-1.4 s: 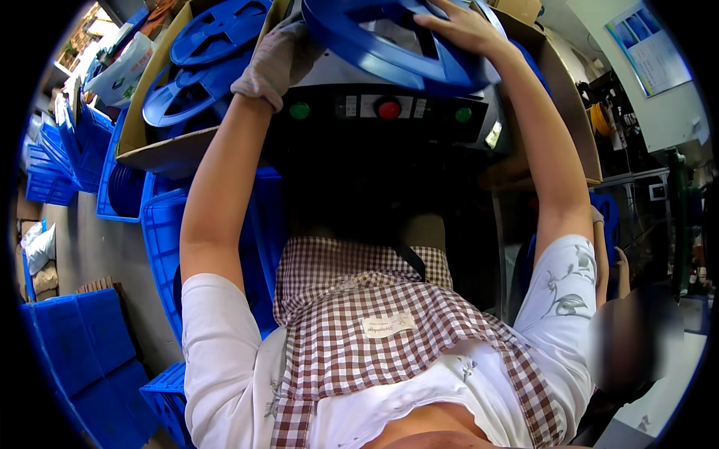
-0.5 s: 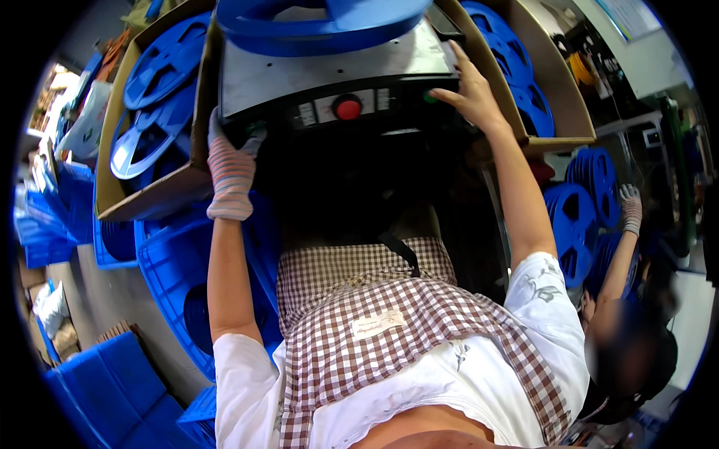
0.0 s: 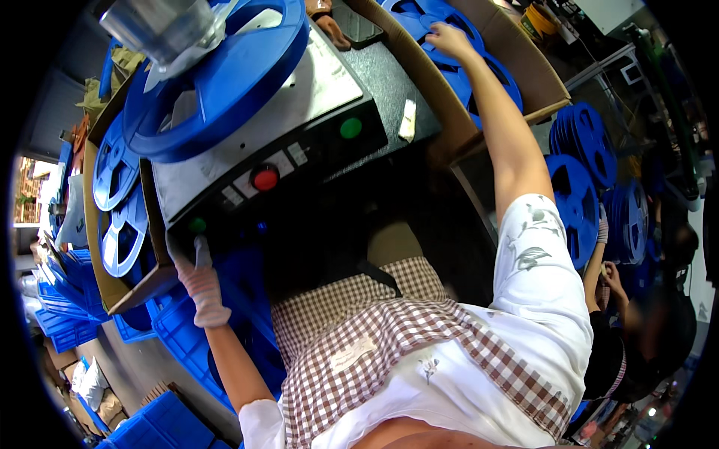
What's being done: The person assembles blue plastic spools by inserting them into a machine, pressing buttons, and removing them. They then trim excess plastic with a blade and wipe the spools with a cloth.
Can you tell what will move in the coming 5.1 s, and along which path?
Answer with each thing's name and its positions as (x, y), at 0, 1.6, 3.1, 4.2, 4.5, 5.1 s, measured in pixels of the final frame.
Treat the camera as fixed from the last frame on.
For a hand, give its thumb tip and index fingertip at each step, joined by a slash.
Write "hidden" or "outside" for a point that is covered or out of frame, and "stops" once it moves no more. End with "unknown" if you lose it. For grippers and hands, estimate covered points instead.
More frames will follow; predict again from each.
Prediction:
blue spool half with hub: (436, 28) (544, 117) (403, 185) (372, 265) (359, 232) (320, 260)
flat blue spool disc: (116, 159) hidden (137, 169) (317, 284) (299, 295) (260, 318)
right hand: (421, 38)/(425, 27) (670, 245)/(638, 222) (446, 217)/(403, 189) (398, 230)/(356, 192) (312, 250)/(291, 201) (303, 254)/(286, 209)

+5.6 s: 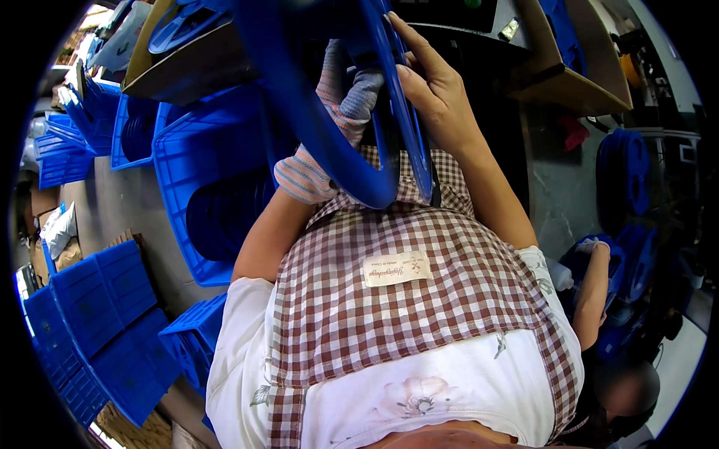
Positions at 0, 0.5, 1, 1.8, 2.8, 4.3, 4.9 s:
blue spool half with hub: (400, 90) outside (354, 14) (350, 25) outside outside outside
flat blue spool disc: (315, 90) (372, 4) (335, 27) (333, 42) outside outside outside
left hand: (333, 87)/(328, 54) outside outside outside outside (232, 51)/(233, 20) outside
right hand: (390, 70)/(397, 18) outside outside (407, 4)/outside outside (576, 61)/(577, 67) (701, 167)/(694, 131)

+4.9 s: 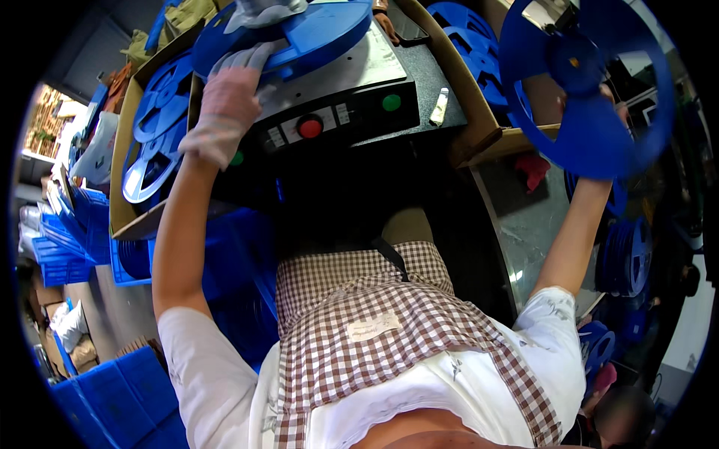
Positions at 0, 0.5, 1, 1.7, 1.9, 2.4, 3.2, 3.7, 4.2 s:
blue spool half with hub: (286, 36) (296, 32) (168, 389) (256, 359) (267, 355) (282, 330) hidden hidden hidden
flat blue spool disc: (290, 49) (298, 42) (157, 388) (229, 355) (236, 351) (261, 329) hidden hidden hidden
blue spool half with hub: (582, 70) (584, 185) (541, 224) (474, 193) (470, 201) (468, 207) (435, 161) (593, 223) (630, 228)
flat blue spool disc: (163, 99) (163, 99) hidden hidden hidden hidden hidden (158, 88) (123, 112)
left hand: (253, 89)/(262, 56) (222, 53)/(231, 39) (130, 390)/(121, 377) (232, 400)/(215, 383) (243, 394)/(224, 380) (254, 363)/(241, 351) (341, 264)/(356, 236) (167, 88)/(134, 97) (115, 117)/(92, 124)
right hand: (613, 114)/(592, 84) (602, 246)/(586, 172) (590, 286)/(561, 197) (563, 192)/(487, 178) (558, 200)/(480, 175) (546, 197)/(464, 170) (453, 269)/(389, 167) (595, 309)/(595, 230) (626, 278)/(598, 219)

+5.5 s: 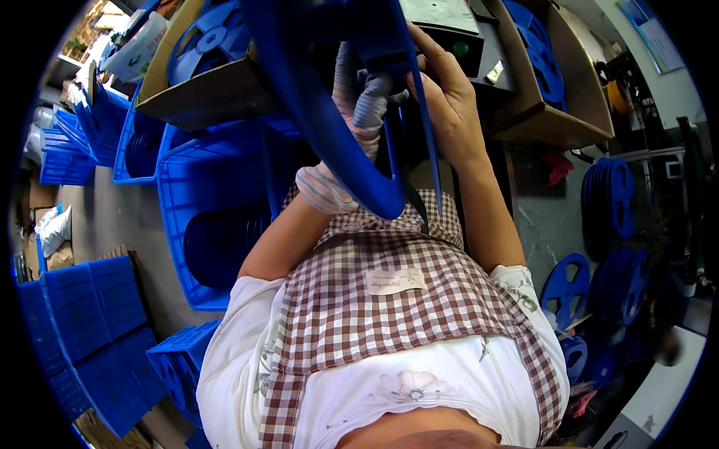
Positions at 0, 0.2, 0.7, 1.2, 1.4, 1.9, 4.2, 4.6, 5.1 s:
blue spool half with hub: (418, 95) (375, 75) outside outside outside outside (209, 231) (235, 221) (223, 223)
flat blue spool disc: (326, 101) (309, 87) outside outside outside outside (196, 232) (225, 222) (226, 230)
blue spool half with hub: hidden hidden hidden hidden hidden hidden (585, 32) (581, 20) (560, 12)
left hand: (370, 77)/(377, 51) (371, 91)/(372, 59) outside outside (295, 28)/(269, 8) (293, 61)/(266, 35) (146, 263)/(146, 249) (175, 246)/(183, 233) (174, 251)/(182, 244)
right hand: (411, 78)/(409, 33) (406, 77)/(411, 24) outside outside outside (462, 53)/(476, 30) (691, 151)/(672, 164) unknown

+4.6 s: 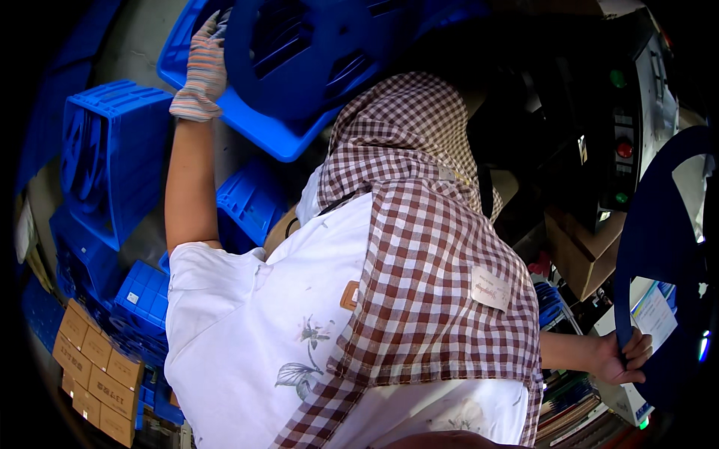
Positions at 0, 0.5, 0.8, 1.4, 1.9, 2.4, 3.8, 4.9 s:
blue spool half with hub: (315, 45) (291, 33) (299, 40) hidden hidden hidden hidden hidden
flat blue spool disc: (301, 36) (286, 42) (295, 48) hidden hidden hidden hidden hidden
blue spool half with hub: (676, 264) (677, 249) (677, 247) (601, 168) (615, 200) (617, 312) (571, 290) (568, 239)
flat blue spool disc: hidden hidden hidden hidden hidden hidden (612, 158) (504, 100)
left hand: (219, 19)/(238, 12) (207, 24)/(220, 22) (224, 31)/(236, 31) (381, 42)/outside (561, 84)/(549, 88) unknown
right hand: (640, 384)/(626, 371) (651, 382)/(636, 370) (651, 389)/(637, 373) (642, 308)/(634, 292) (600, 268)/(582, 189) (599, 353)/(623, 286) (597, 299)/(598, 236) (604, 258)/(642, 207)

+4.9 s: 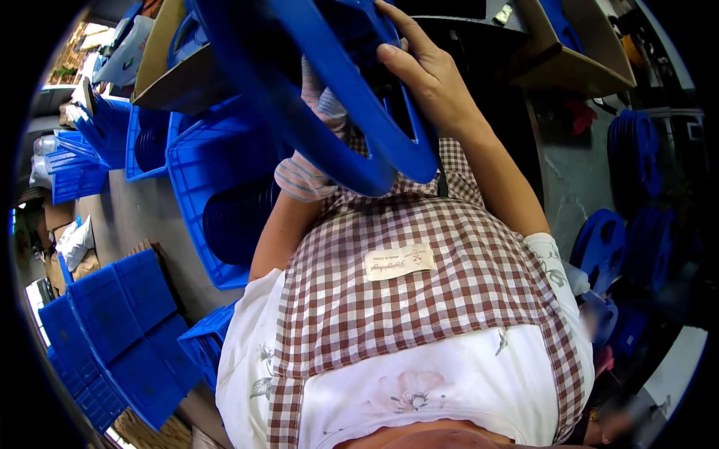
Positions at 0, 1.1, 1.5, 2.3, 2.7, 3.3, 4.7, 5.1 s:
blue spool half with hub: (371, 73) (438, 70) (388, 76) outside outside hidden hidden hidden
flat blue spool disc: (294, 90) (342, 91) (311, 103) outside outside hidden hidden hidden
left hand: (350, 63)/(336, 33) (375, 75)/(374, 61) (386, 79)/(350, 36) outside outside (293, 1)/outside (276, 266)/(270, 258) (273, 228)/(258, 236)
right hand: (378, 51)/(386, 7) (393, 55)/(390, 6) (388, 59)/(394, 6) unknown

